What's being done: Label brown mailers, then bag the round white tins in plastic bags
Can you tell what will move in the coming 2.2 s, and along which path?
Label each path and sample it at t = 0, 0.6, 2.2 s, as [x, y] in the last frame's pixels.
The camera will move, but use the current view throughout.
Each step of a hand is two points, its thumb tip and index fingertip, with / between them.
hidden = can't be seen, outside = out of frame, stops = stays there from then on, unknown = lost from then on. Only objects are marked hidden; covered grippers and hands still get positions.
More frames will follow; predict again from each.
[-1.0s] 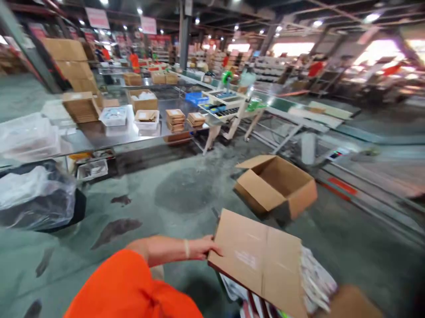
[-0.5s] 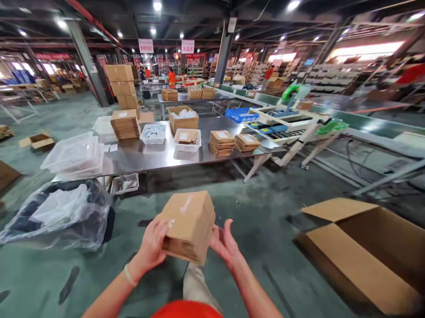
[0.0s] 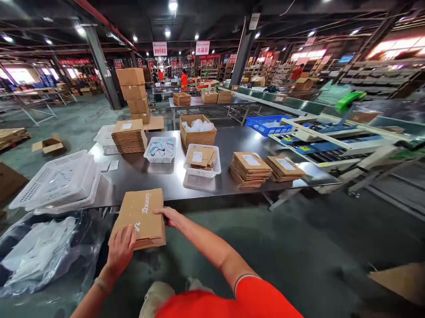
stack of flat brown mailers with white lettering: [141, 218] [132, 186] [130, 180]
white basket of blue and white tins: [161, 149] [161, 149] [161, 167]
left hand: [131, 242]/[138, 233] [126, 202]/[130, 198] [128, 198]/[127, 193]
right hand: [152, 212]/[154, 210] [140, 182]/[142, 179] [156, 157]/[152, 158]

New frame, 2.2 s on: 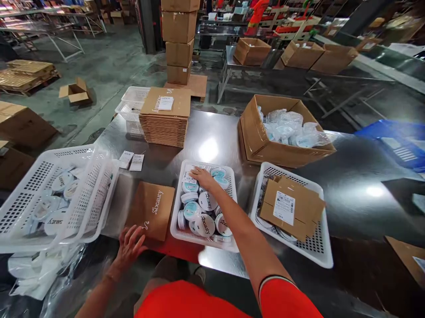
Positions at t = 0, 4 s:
white basket of blue and white tins: [205, 205] [193, 239]
left hand: [145, 242]/[144, 237] outside
right hand: [198, 177]/[190, 175] [119, 296]/[122, 277]

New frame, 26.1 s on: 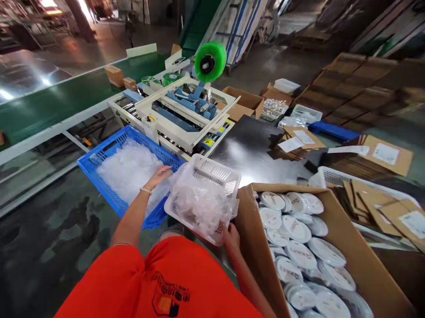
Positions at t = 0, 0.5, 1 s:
white basket of clear plastic bags: [203, 199] [203, 200] [218, 200]
clear plastic bag: hidden [182, 167] [248, 200]
left hand: [174, 176]/[173, 171] [183, 163]/[178, 164] [246, 199]/[235, 187]

